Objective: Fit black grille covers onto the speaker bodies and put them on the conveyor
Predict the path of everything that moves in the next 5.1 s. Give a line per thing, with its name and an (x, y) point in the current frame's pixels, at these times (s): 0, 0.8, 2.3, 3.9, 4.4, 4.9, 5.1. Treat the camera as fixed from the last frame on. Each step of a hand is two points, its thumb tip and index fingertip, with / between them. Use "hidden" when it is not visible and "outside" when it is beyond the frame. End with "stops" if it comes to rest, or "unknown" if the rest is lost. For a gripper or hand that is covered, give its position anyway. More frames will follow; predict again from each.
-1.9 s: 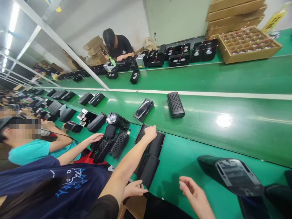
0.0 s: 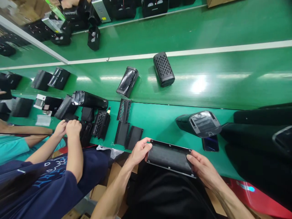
black speaker body: (199, 124) (199, 124) (199, 124) (199, 124) (195, 121) (194, 137) (176, 142)
curved black grille cover: (170, 158) (168, 156) (171, 152) (164, 143) (149, 138) (156, 138) (161, 140)
left hand: (153, 144)/(153, 144) (151, 145)/(153, 141) (154, 142)/(156, 137) (157, 159)/(164, 136) (134, 140)/(150, 130) (145, 138)/(159, 126) (160, 139)/(175, 126)
right hand: (185, 155)/(187, 160) (187, 157)/(187, 157) (188, 156)/(185, 156) (181, 147)/(180, 157) (181, 124)/(198, 116) (205, 132)/(202, 115) (175, 131)/(185, 110)

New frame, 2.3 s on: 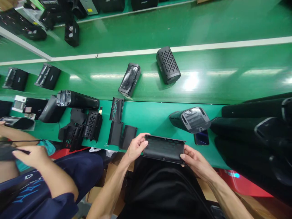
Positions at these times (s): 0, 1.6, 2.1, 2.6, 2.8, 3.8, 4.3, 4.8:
black speaker body: (190, 120) (190, 120) (187, 117) (186, 133) (170, 139) (163, 134) (167, 134) (165, 157)
curved black grille cover: (164, 150) (158, 141) (143, 137) (149, 136) (154, 138) (164, 139) (168, 141) (165, 166)
left hand: (148, 141)/(150, 136) (151, 157)/(157, 134) (127, 140)/(144, 129) (139, 138)/(153, 124) (152, 138)/(167, 124) (155, 131)/(167, 120) (151, 127)/(156, 124) (146, 153)/(147, 135)
right hand: (181, 152)/(178, 152) (174, 144)/(173, 153) (174, 121)/(189, 113) (196, 128)/(193, 112) (168, 129)/(177, 107) (165, 123)/(172, 107) (177, 145)/(185, 130) (186, 174)/(185, 150)

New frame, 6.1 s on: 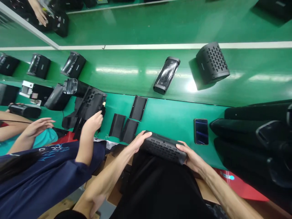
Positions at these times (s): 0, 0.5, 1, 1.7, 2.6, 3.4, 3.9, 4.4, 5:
black speaker body: (164, 147) (164, 149) (165, 148) (161, 129) (169, 151) (166, 148) (166, 146) (170, 144) (170, 139)
curved black grille cover: (163, 150) (164, 149) (165, 148) (162, 129) (168, 161) (165, 150) (166, 147) (169, 145) (170, 139)
right hand: (176, 144)/(177, 142) (176, 143)/(176, 142) (177, 143)/(177, 144) (176, 138)/(169, 137) (184, 158)/(186, 144) (179, 142)/(178, 143) (179, 142)/(179, 143) (182, 147)/(182, 141) (183, 143)/(180, 142)

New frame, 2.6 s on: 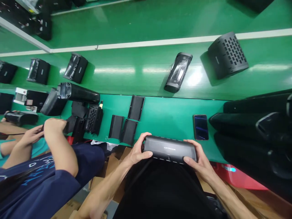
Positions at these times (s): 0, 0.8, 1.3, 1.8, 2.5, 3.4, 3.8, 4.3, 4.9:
black speaker body: (169, 150) (166, 146) (165, 145) (169, 142) (170, 137) (170, 65) stops
curved black grille cover: (168, 159) (166, 148) (165, 146) (169, 143) (170, 136) (171, 63) stops
curved black grille cover: (136, 108) (136, 108) (136, 108) (136, 108) (136, 108) (136, 108) (139, 109) (164, 134) (165, 138)
right hand: (184, 155)/(186, 141) (179, 139)/(178, 140) (179, 139)/(178, 140) (182, 144)/(182, 137) (183, 140)/(180, 139) unknown

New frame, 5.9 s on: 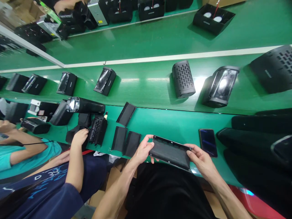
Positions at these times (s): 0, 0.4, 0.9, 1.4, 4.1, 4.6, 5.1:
black speaker body: (222, 86) (222, 86) (222, 86) (222, 86) hidden (168, 122) (167, 139)
curved black grille cover: (170, 153) (167, 151) (163, 150) (161, 148) (129, 152) (133, 144) (136, 146)
left hand: (155, 142)/(155, 139) (152, 141)/(153, 138) (149, 140)/(150, 137) (145, 137)/(148, 135) (122, 138)/(144, 138) (125, 132)/(146, 133) (129, 134)/(150, 132)
right hand: (186, 150)/(183, 146) (183, 149)/(180, 146) (182, 148)/(178, 144) (180, 146)/(175, 144) unknown

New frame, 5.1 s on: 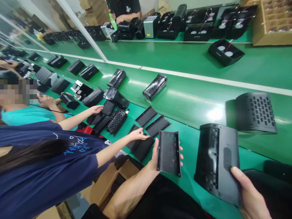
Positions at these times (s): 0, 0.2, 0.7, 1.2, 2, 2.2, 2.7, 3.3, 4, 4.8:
black speaker body: (215, 158) (221, 170) (211, 173) (208, 175) (208, 172) stops
curved black grille cover: (169, 153) (173, 155) (173, 163) (170, 166) (172, 166) (171, 166) (171, 166) (172, 163) (173, 164) (166, 159)
left hand: (158, 137)/(179, 143) (161, 138)/(185, 149) (173, 160)/(174, 156) (173, 167)/(170, 158) (175, 164)/(171, 156) (175, 163)/(171, 156) (173, 163)/(171, 156) (171, 161)/(172, 153) (173, 161)/(172, 154) (159, 143)/(172, 153)

